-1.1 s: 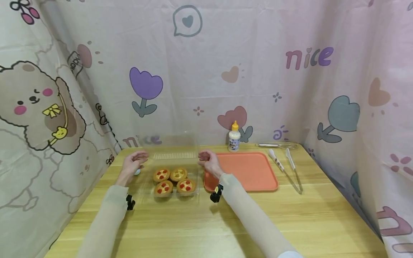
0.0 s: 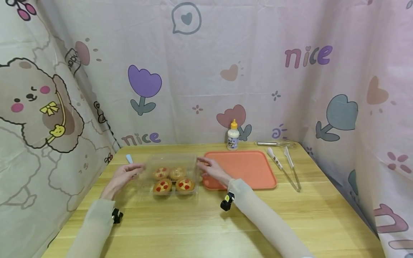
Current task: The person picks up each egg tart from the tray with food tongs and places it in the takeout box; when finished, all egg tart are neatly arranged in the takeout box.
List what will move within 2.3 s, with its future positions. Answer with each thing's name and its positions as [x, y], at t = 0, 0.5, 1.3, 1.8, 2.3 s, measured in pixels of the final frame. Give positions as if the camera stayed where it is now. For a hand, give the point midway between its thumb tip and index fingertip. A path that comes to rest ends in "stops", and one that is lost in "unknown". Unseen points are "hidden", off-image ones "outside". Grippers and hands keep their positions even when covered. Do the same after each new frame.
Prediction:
left hand: [137, 168] [136, 177] [133, 188] stops
right hand: [192, 162] [192, 171] [191, 180] stops

